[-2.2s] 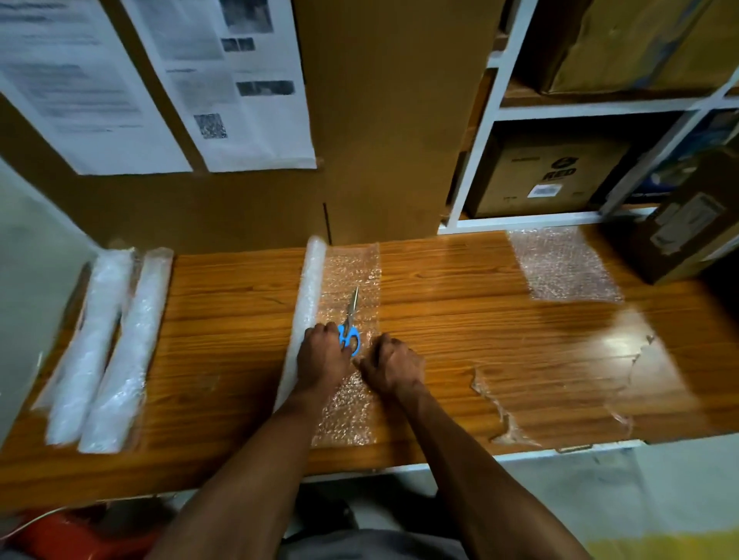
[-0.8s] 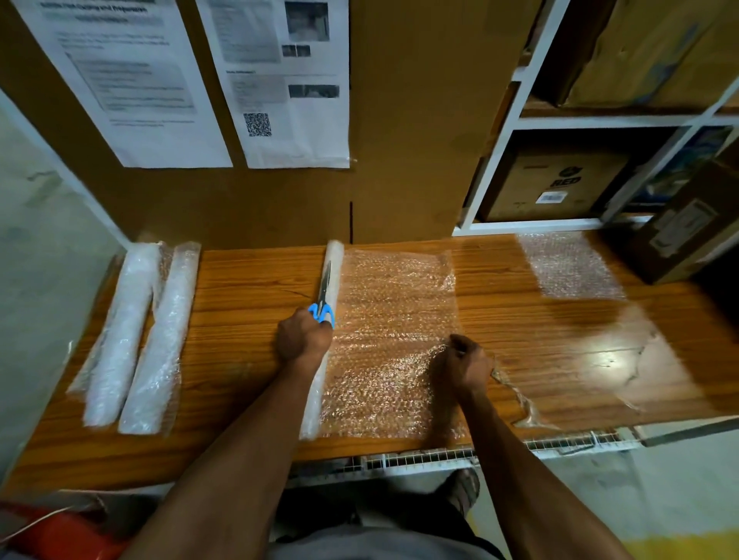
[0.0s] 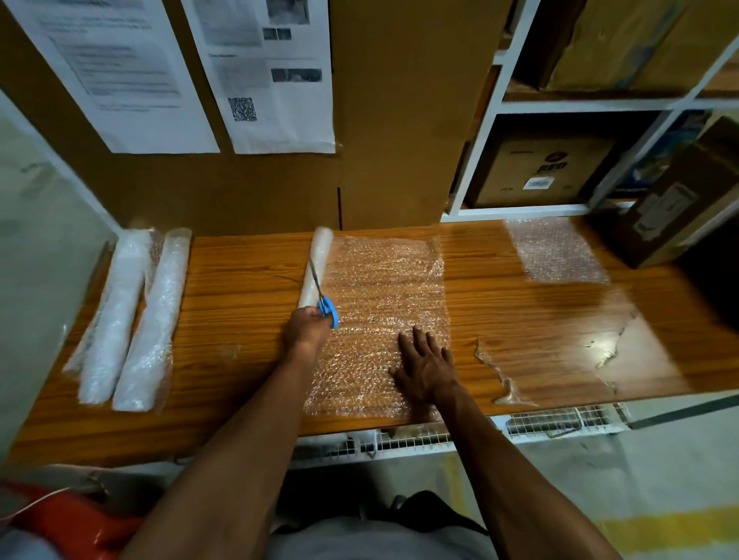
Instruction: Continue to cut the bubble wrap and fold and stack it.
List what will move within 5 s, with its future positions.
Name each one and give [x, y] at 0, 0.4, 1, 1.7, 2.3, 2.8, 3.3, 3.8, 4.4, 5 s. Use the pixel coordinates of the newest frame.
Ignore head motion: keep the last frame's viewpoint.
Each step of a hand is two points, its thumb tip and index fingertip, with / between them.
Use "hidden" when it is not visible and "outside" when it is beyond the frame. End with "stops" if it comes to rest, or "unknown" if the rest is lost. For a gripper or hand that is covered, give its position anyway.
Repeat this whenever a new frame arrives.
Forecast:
blue-handled scissors: [322, 300] [345, 308] [351, 368] [318, 446] [329, 467] [341, 463] [343, 455] [354, 457] [354, 449] [356, 434]
left hand: [330, 320]/[328, 324] [349, 325]/[342, 327] [370, 376]/[361, 380] [332, 459]/[334, 460] [343, 476]/[340, 494] [349, 466]/[354, 479] [354, 459]/[355, 468] [369, 463]/[365, 472] [360, 457]/[365, 464] [362, 450]/[366, 453]
right hand: [389, 366]/[402, 330] [391, 381]/[398, 347] [392, 419]/[384, 401] [382, 424]/[376, 408] [381, 413]/[383, 403] [365, 408]/[385, 374] [367, 410]/[394, 373] [367, 412]/[395, 376] [367, 414]/[395, 373] [371, 409]/[380, 371]

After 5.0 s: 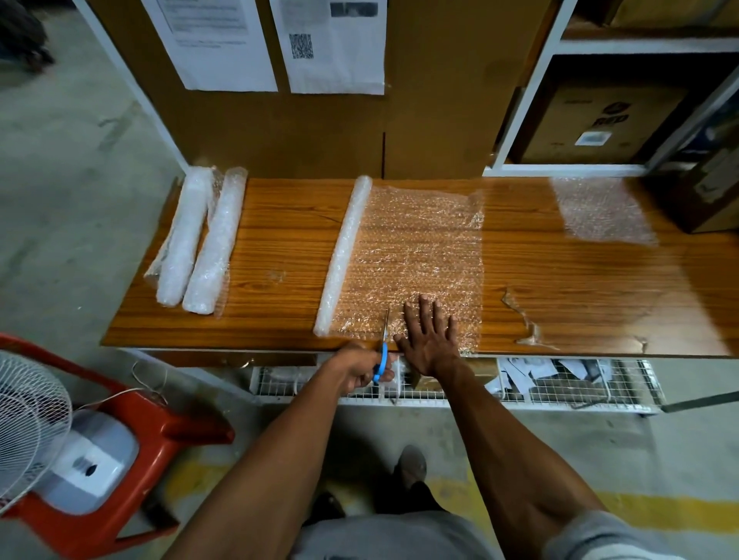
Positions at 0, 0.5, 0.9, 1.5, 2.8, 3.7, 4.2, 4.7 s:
blue-handled scissors: [383, 350] [386, 342] [388, 329] [389, 323] [393, 300] [397, 289] [393, 283] [395, 282]
left hand: [387, 363]/[390, 366] [396, 346]/[396, 356] [397, 334]/[397, 346] [401, 324]/[398, 341] [407, 300]/[400, 317] [411, 286]/[406, 300] [403, 287]/[399, 294] [405, 290]/[402, 297]
right hand: [398, 333]/[409, 303] [397, 334]/[409, 303] [395, 334]/[410, 303] [404, 316]/[415, 288] [411, 305]/[413, 278] [411, 305]/[414, 280] [410, 304]/[413, 279] [417, 292]/[418, 273]

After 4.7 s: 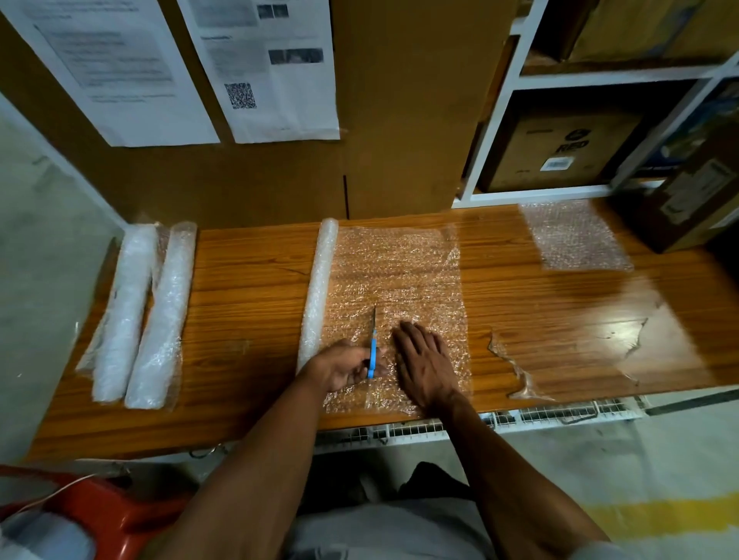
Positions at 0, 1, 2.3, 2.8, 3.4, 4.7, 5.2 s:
blue-handled scissors: [373, 345] [377, 327] [378, 308] [380, 305] [383, 291] [383, 276] [381, 276]
left hand: [385, 354]/[382, 361] [386, 335]/[387, 344] [389, 321]/[383, 326] [388, 311]/[390, 324] [393, 294]/[394, 302] [392, 282]/[394, 290] [388, 288]/[389, 294]
right hand: [398, 353]/[397, 328] [399, 337]/[405, 309] [398, 327]/[405, 297] [405, 299]/[412, 274] [407, 300]/[416, 274] [405, 283]/[411, 260] [403, 271]/[410, 253]

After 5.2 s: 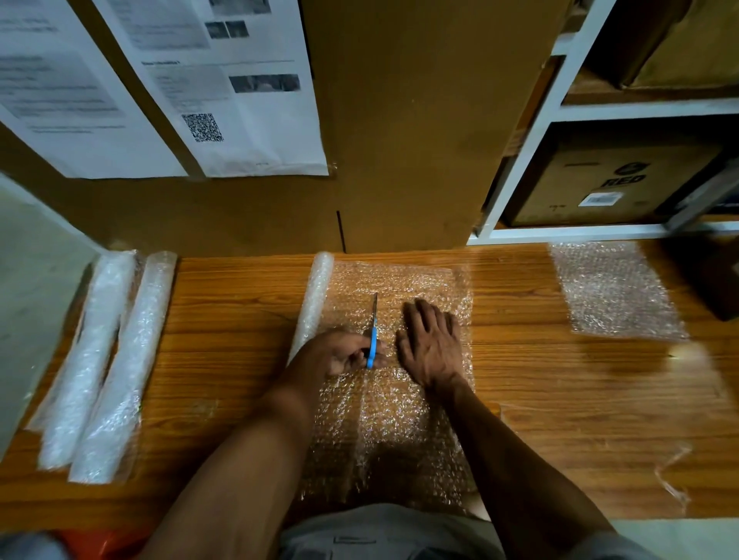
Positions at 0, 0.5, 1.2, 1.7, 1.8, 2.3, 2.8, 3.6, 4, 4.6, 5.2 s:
blue-handled scissors: [373, 334] [376, 321] [375, 314] [377, 311] [378, 307] [380, 297] [376, 297] [360, 318] [350, 341] [347, 358] [347, 358]
left hand: [380, 350]/[381, 355] [384, 326]/[386, 337] [384, 329]/[382, 336] [389, 320]/[387, 330] [384, 313]/[387, 325] [393, 298]/[389, 316] [381, 307]/[385, 311] [349, 331]/[345, 328] [330, 334]/[328, 339] [385, 372]/[390, 363] [395, 375]/[401, 377]
right hand: [399, 330]/[410, 305] [397, 325]/[407, 294] [397, 325]/[408, 293] [397, 311]/[408, 283] [397, 312]/[408, 283] [397, 312]/[408, 282] [398, 312]/[409, 283] [423, 338]/[438, 310] [426, 374]/[438, 346] [461, 392]/[460, 376] [471, 401]/[468, 374]

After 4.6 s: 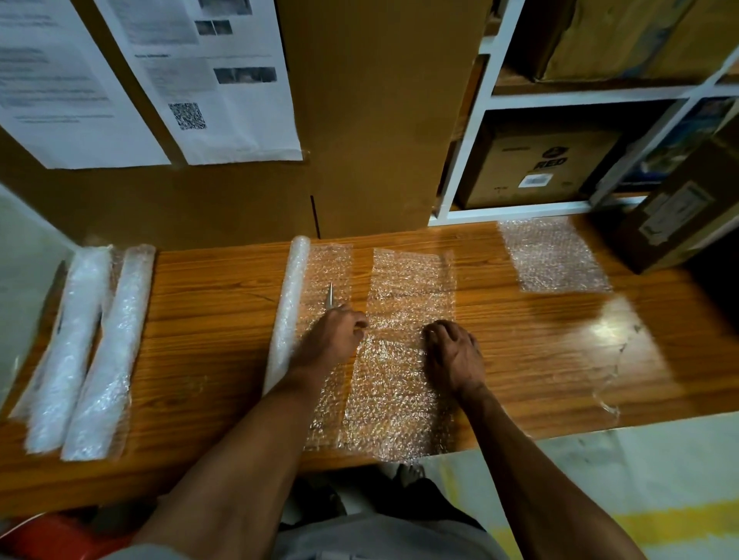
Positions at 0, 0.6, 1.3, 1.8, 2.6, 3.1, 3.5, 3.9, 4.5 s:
bubble wrap sheet: [401, 349] [404, 350] [400, 330] [411, 297] [419, 299] [474, 283] [533, 269] [564, 244] [552, 252]
left hand: [364, 333]/[368, 325] [373, 336]/[379, 337] [371, 291]/[377, 278] [380, 259]/[378, 251] [393, 284]/[386, 270] [456, 260]/[421, 242] [515, 248]/[487, 234] [555, 239]/[519, 215] [534, 249]/[510, 223]
right hand: [431, 343]/[430, 332] [440, 353]/[437, 331] [444, 303]/[442, 293] [470, 249]/[462, 241] [487, 258]/[470, 259] [525, 280]/[532, 255] [570, 281]/[568, 262] [602, 249]/[606, 234] [597, 246]/[604, 230]

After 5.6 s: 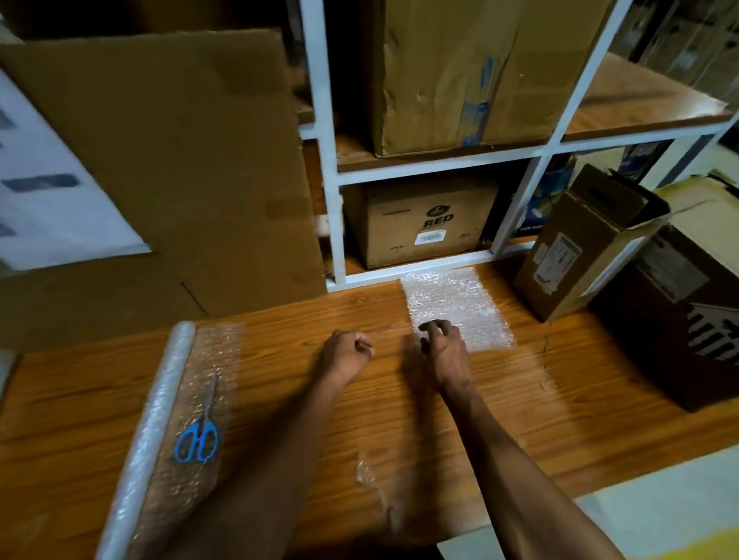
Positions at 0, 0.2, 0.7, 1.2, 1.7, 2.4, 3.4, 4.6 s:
blue-handled scissors: [202, 426] [202, 426] [202, 426] [202, 426] [202, 426] [202, 426] [257, 414] [139, 405]
thin bubble wrap roll: [148, 436] [148, 436] [146, 431] [140, 444] [191, 432] [163, 429] [154, 437] [141, 439]
left hand: [372, 352]/[374, 347] [321, 376]/[324, 373] [180, 459]/[189, 448] [130, 505]/[141, 464] [168, 486]/[188, 453] [163, 475]/[156, 449] [239, 439]/[227, 432] [123, 434]/[113, 441]
right hand: [421, 346]/[424, 329] [358, 382]/[358, 370] [217, 473]/[235, 452] [210, 481]/[214, 460] [262, 475]/[261, 470] [255, 462]/[260, 445] [262, 428]/[274, 428] [285, 450]/[298, 428]

